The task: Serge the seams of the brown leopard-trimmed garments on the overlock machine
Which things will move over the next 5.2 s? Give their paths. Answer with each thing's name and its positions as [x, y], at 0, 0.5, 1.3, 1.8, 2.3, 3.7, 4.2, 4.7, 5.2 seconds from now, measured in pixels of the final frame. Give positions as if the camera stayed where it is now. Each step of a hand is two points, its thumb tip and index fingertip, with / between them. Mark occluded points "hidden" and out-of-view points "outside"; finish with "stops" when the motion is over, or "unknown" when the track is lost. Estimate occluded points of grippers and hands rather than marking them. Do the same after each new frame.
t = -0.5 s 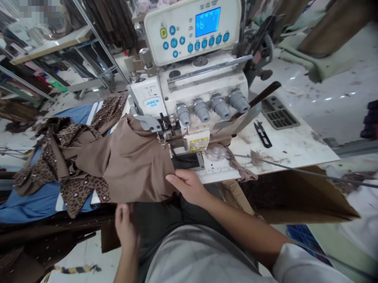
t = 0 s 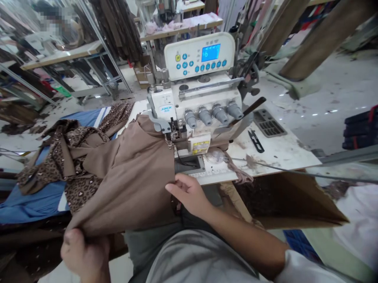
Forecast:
brown leopard-trimmed garment: [130, 185] [132, 180] [132, 166] [126, 164] [136, 145] [118, 139] [123, 155] [151, 193] [103, 213]
left hand: [74, 227]/[80, 234] [77, 201]/[83, 200] [108, 191]/[102, 185] unknown
right hand: [166, 186]/[176, 193] [176, 214]/[190, 224] [171, 182]/[186, 192] [172, 187]/[183, 199] [171, 189]/[183, 199] [170, 169]/[166, 177] [171, 170]/[167, 172] unknown

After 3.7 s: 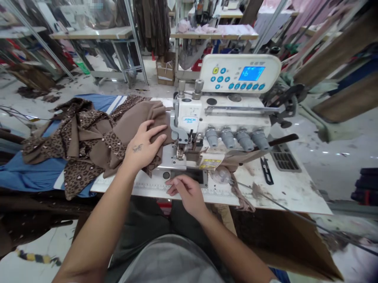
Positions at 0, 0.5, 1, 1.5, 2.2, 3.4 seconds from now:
brown leopard-trimmed garment: [130, 134] [131, 150] [152, 198] [101, 208] [143, 195] [148, 190]
left hand: [164, 135]/[164, 128] [169, 198]/[169, 188] [165, 212]/[163, 198] [157, 213]/[164, 191] [160, 157]/[162, 153] [169, 148]/[165, 147]

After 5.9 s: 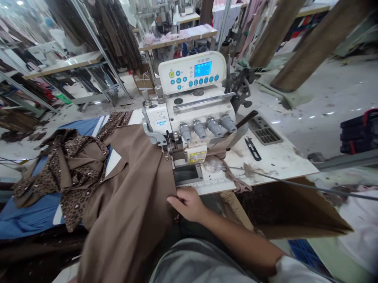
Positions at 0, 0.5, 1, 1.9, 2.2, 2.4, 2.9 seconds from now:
brown leopard-trimmed garment: [133, 200] [115, 211] [101, 179] [92, 185] [98, 182] [101, 178] [99, 176]
right hand: [168, 197]/[183, 205] [167, 198]/[183, 205] [168, 195]/[176, 200] [166, 184]/[175, 194] [171, 185]/[183, 197] [174, 173]/[179, 186] [167, 188]/[184, 200]

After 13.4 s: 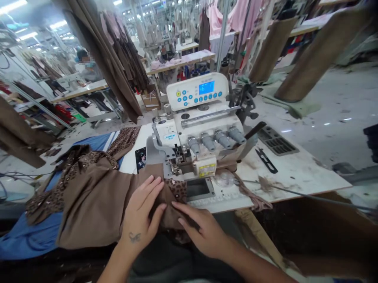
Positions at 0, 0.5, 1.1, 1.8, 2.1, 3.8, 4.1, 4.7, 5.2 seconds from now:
brown leopard-trimmed garment: [112, 204] [125, 208] [119, 211] [127, 213] [123, 210] [138, 187] [129, 200] [127, 209] [127, 204]
left hand: [160, 203]/[163, 183] [146, 168]/[143, 172] [103, 238]/[92, 255] [145, 223]/[144, 217] [166, 181]/[168, 181] [176, 205]/[176, 187] [170, 220]/[174, 206] unknown
right hand: [184, 222]/[172, 201] [167, 253]/[163, 249] [170, 233]/[171, 236] [191, 240]/[179, 236] [183, 227]/[190, 238] [184, 205]/[184, 211] [178, 210]/[191, 224] [177, 219]/[194, 229] [176, 230]/[192, 245]

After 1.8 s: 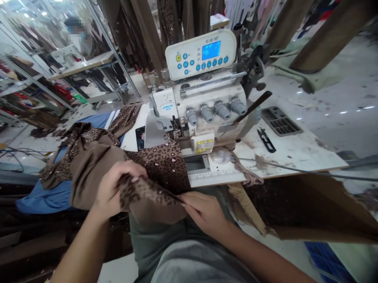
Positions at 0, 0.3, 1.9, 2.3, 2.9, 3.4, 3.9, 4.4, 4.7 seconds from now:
brown leopard-trimmed garment: [127, 177] [123, 175] [136, 156] [129, 168] [128, 175] [128, 172] [132, 164] [132, 160] [128, 158]
left hand: [142, 183]/[141, 179] [163, 153]/[166, 153] [172, 174]/[173, 157] [167, 186]/[170, 174] unknown
right hand: [184, 203]/[174, 199] [178, 194]/[184, 202] [179, 174]/[180, 180] [174, 179]/[186, 191] [172, 185]/[188, 195] [171, 193]/[185, 206] [173, 191]/[185, 203] [174, 181]/[184, 196] [173, 185]/[182, 198]

